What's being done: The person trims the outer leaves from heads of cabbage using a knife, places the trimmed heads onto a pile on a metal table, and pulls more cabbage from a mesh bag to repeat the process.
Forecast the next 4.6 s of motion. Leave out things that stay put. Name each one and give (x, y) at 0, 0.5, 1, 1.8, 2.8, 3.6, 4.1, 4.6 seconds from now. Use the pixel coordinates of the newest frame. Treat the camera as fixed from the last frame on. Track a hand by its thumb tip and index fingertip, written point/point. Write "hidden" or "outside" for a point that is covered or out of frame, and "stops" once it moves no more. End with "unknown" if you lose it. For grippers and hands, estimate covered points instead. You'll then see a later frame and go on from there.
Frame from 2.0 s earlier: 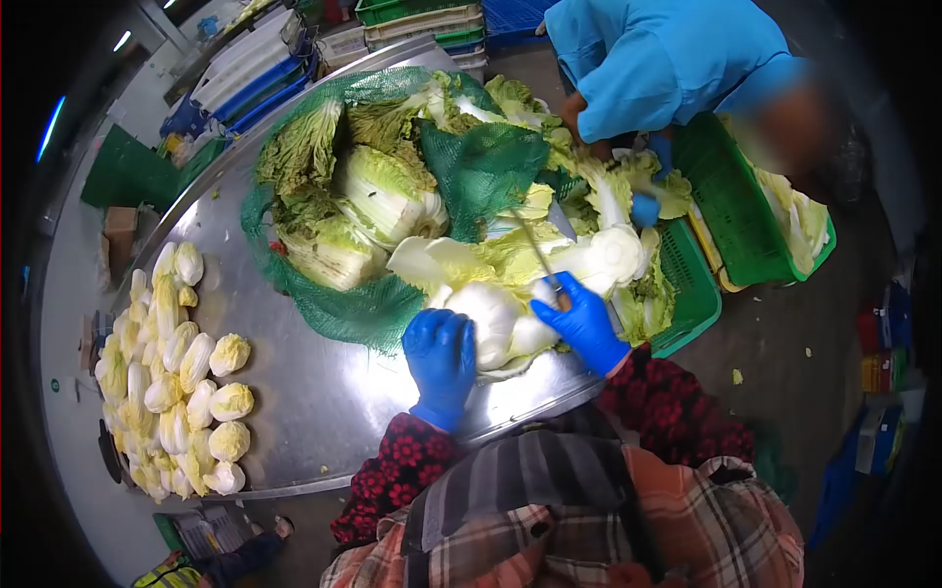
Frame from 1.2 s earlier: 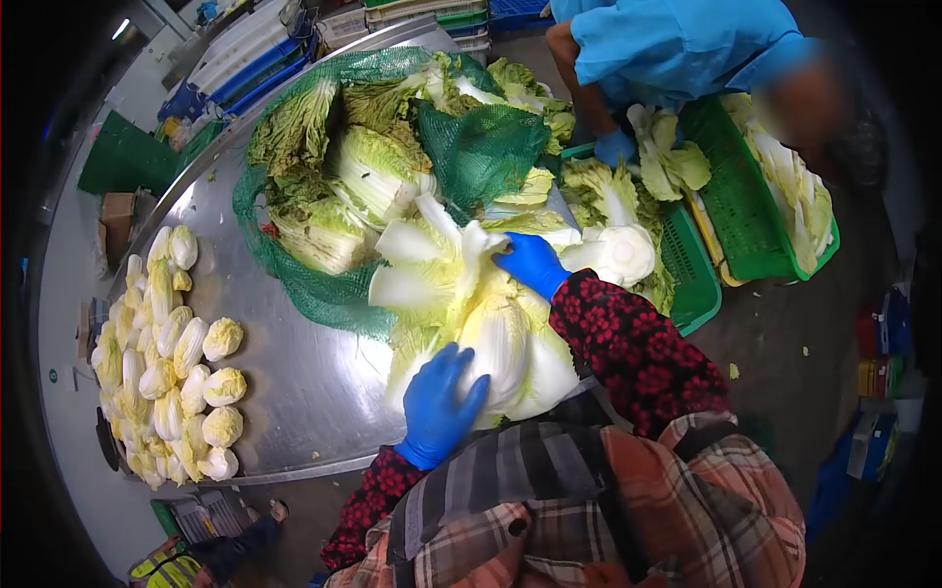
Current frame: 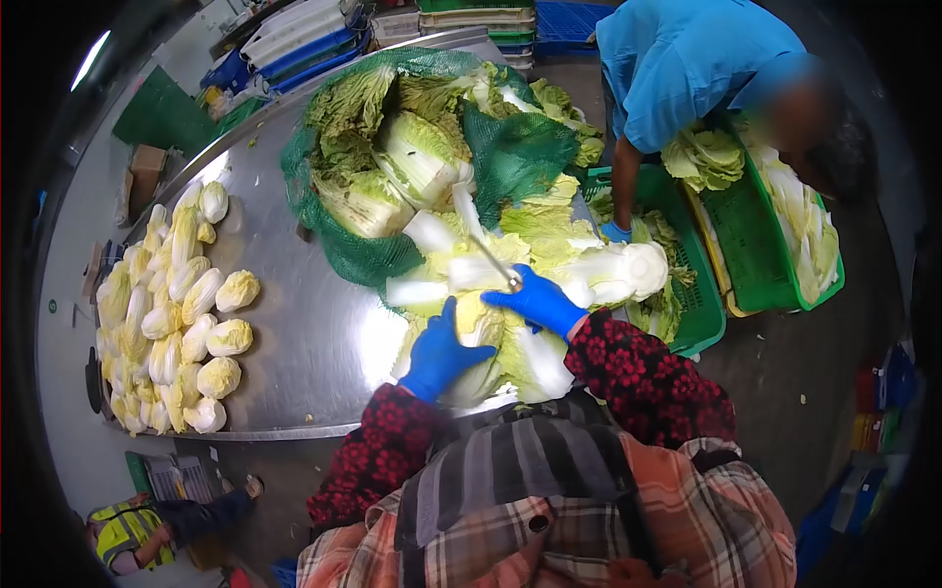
curved knife with wooden handle: (496, 265) (544, 174) (504, 206) (520, 200) (482, 187) (522, 242) (509, 186) (511, 188)
pale yellow napa cabbage: (471, 350) (438, 299) (417, 291) (387, 292) (447, 284) (386, 277) (456, 291) (444, 282)
left hand: (492, 350)/(449, 304) (412, 308)/(415, 264) (387, 303)/(391, 274) (354, 290)/(377, 262) (413, 311)/(412, 274) (351, 305)/(388, 277) (417, 308)/(439, 291) (412, 307)/(422, 281)
right hand: (488, 299)/(510, 287) (538, 220)/(556, 182) (510, 257)/(517, 251) (521, 264)/(521, 262) (487, 229)/(495, 224) (521, 297)/(514, 285) (490, 224)/(484, 209) (494, 221)/(492, 217)

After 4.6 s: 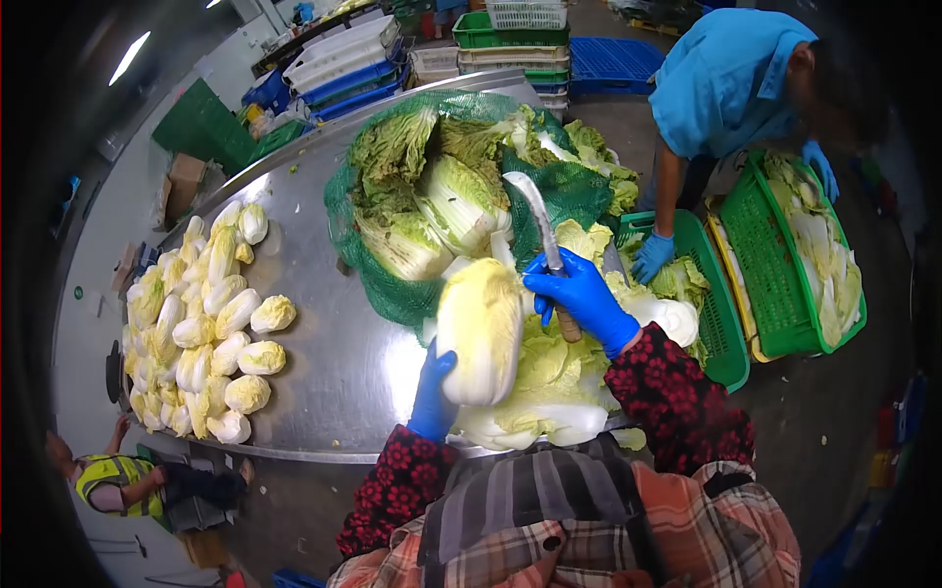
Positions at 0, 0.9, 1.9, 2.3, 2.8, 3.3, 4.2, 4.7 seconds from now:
curved knife with wooden handle: (548, 247) (546, 337) (539, 265) (597, 252) (523, 274) (539, 263) (545, 259) (648, 237)
pale yellow napa cabbage: (480, 331) (422, 317) (503, 361) (499, 347) (482, 315) (474, 315) (515, 354) (451, 303)
left hand: (449, 354)/(458, 327) (395, 344)/(427, 317) (453, 350)/(500, 345) (447, 350)/(482, 344) (477, 366)/(457, 315) (473, 361)/(446, 313) (473, 359)/(504, 348) (425, 328)/(446, 312)
right hand: (530, 278)/(529, 273) (532, 314)/(525, 309) (541, 295)/(524, 295) (577, 292)/(574, 293) (518, 326)/(519, 304) (527, 304)/(527, 303) (537, 297)/(518, 281) (607, 262)/(592, 256)

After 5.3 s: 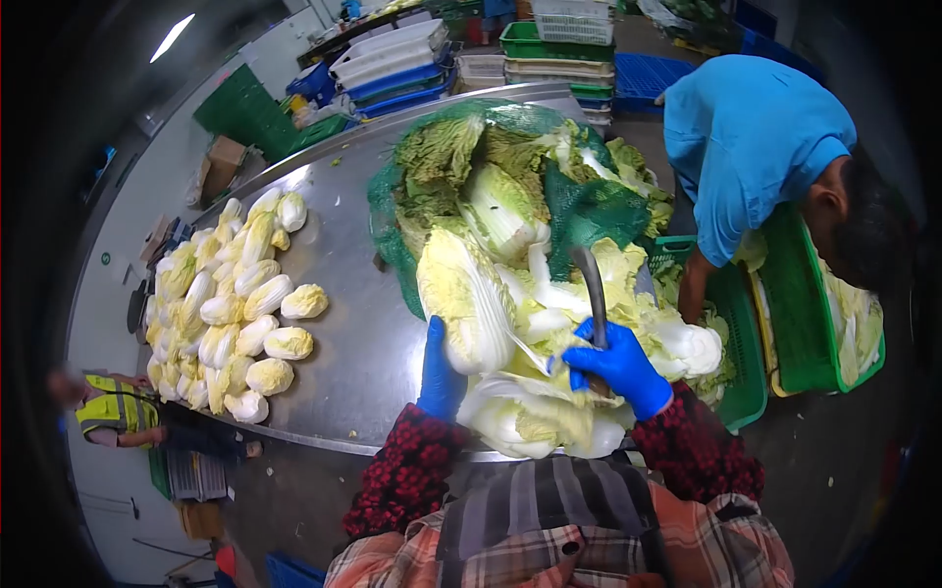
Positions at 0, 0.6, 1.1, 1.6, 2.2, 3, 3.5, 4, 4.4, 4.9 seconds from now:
curved knife with wooden handle: (598, 312) (588, 247) (575, 275) (530, 260) (568, 302) (554, 335) (532, 384) (581, 343) (558, 335) (555, 358)
pale yellow napa cabbage: (464, 301) (507, 323) (459, 297) (481, 290) (424, 292) (490, 401) (496, 429) (487, 390) (475, 325) (494, 334)
left hand: (434, 319)/(459, 302) (505, 365)/(475, 305) (448, 327)/(440, 293) (482, 330)/(452, 288) (412, 322)/(416, 298) (467, 367)/(496, 365) (481, 415)/(503, 380) (443, 369)/(476, 357) (423, 349)/(455, 310) (448, 336)/(470, 314)
right hand: (567, 353)/(568, 340) (556, 281)/(553, 262) (557, 324)/(556, 306) (513, 314)/(527, 288) (562, 341)/(566, 331) (552, 361)/(545, 331) (564, 395)/(546, 371) (567, 385)/(568, 344) (536, 377)/(535, 330) (539, 373)/(547, 334)

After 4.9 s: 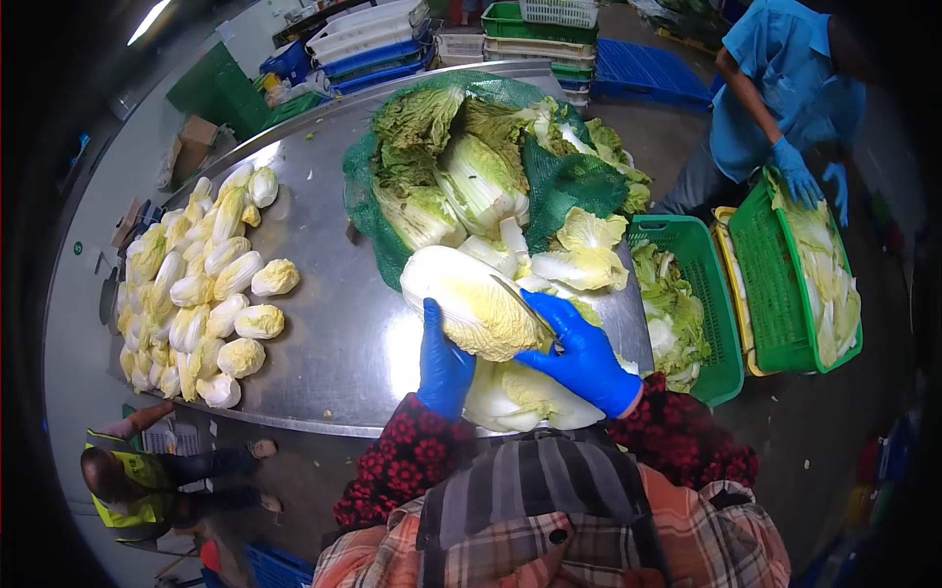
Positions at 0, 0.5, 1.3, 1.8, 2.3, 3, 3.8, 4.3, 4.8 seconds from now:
curved knife with wooden handle: (542, 323) (547, 313) (537, 297) (533, 281) (421, 321) (432, 368) (573, 310) (486, 108) (489, 111)
pale yellow napa cabbage: (474, 303) (476, 312) (500, 362) (473, 373) (353, 349) (224, 327) stops
napa cabbage with green outer leaves: (418, 121) (418, 121) (418, 121) (418, 121) (418, 121) (418, 121) (418, 121) (427, 120) (444, 132)
left hand: (428, 303)/(449, 282) (447, 310)/(458, 290) (502, 372)/(481, 316) (431, 361)/(458, 333) (307, 347)/(323, 334) (253, 324)/(241, 311) (486, 231)/(484, 234) (395, 106)/(393, 112) (434, 116)/(412, 100)
right hand: (525, 340)/(533, 299) (532, 341)/(536, 318) (539, 350)/(525, 295) (541, 325)/(515, 306) (420, 356)/(424, 357) (442, 398)/(437, 381) (561, 352)/(562, 342) (473, 109)/(477, 119) (474, 127)/(477, 124)

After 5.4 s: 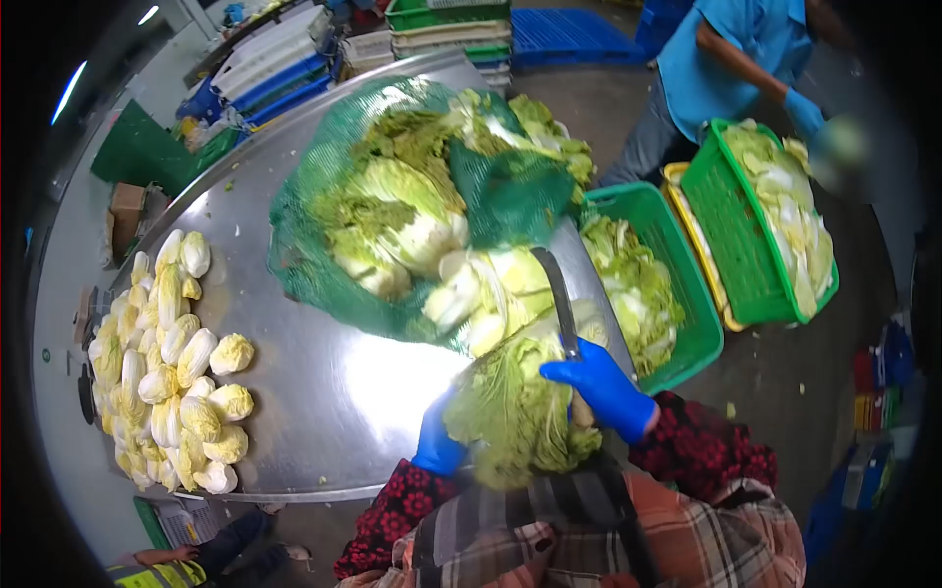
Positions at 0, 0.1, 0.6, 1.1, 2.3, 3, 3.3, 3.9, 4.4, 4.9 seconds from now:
curved knife with wooden handle: (565, 320) (567, 325) (632, 270) (574, 333) hidden (569, 378) (583, 354) (613, 296) (564, 304) (506, 314)
napa cabbage with green outer leaves: (518, 404) (509, 394) (525, 356) (518, 337) (527, 329) (499, 367) (522, 346) (530, 344) (538, 337) (521, 348)
left hand: (461, 400)/(472, 380) (434, 391)/(471, 380) (524, 387)/(502, 331) (524, 373)/(494, 302) (537, 374)/(506, 307) (479, 400)/(457, 350) (494, 400)/(455, 357) (512, 348)/(498, 327) (549, 369)/(555, 358) (517, 369)/(516, 366)
right hand: (544, 372)/(541, 347) (540, 369)/(534, 341) (630, 255)/(618, 257) (588, 364)/(592, 345) (575, 364)/(577, 354) (555, 386)/(548, 378) (609, 369)/(590, 344) (612, 334)/(605, 326) (589, 270)/(584, 272) (526, 336)/(514, 296)

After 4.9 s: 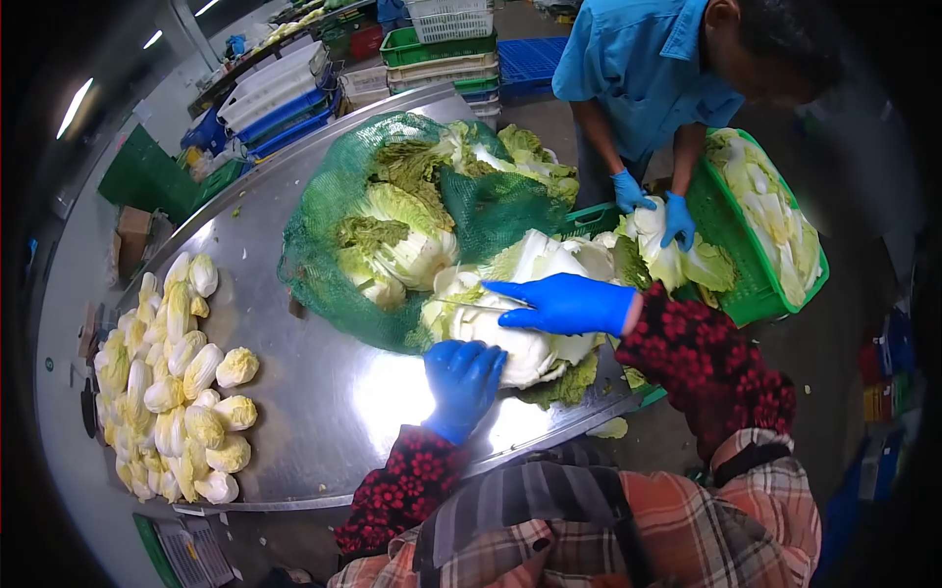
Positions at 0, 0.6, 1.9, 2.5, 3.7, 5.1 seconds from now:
curved knife with wooden handle: (486, 307) (536, 235) (595, 376) (656, 264) (566, 354) (488, 316)
napa cabbage with green outer leaves: (503, 341) (495, 327) (455, 354) (472, 382) (472, 363) (405, 338)
left hand: (498, 357)/(496, 351) (470, 319)/(451, 304) (422, 376)/(397, 347) (474, 411)/(462, 382) (460, 415)/(417, 351) (341, 360)/(364, 323)
right hand: (504, 324)/(494, 293) (527, 258)/(537, 253) (567, 427)/(571, 390) (621, 302)/(622, 287) (545, 314)/(524, 312) (470, 381)/(462, 322)

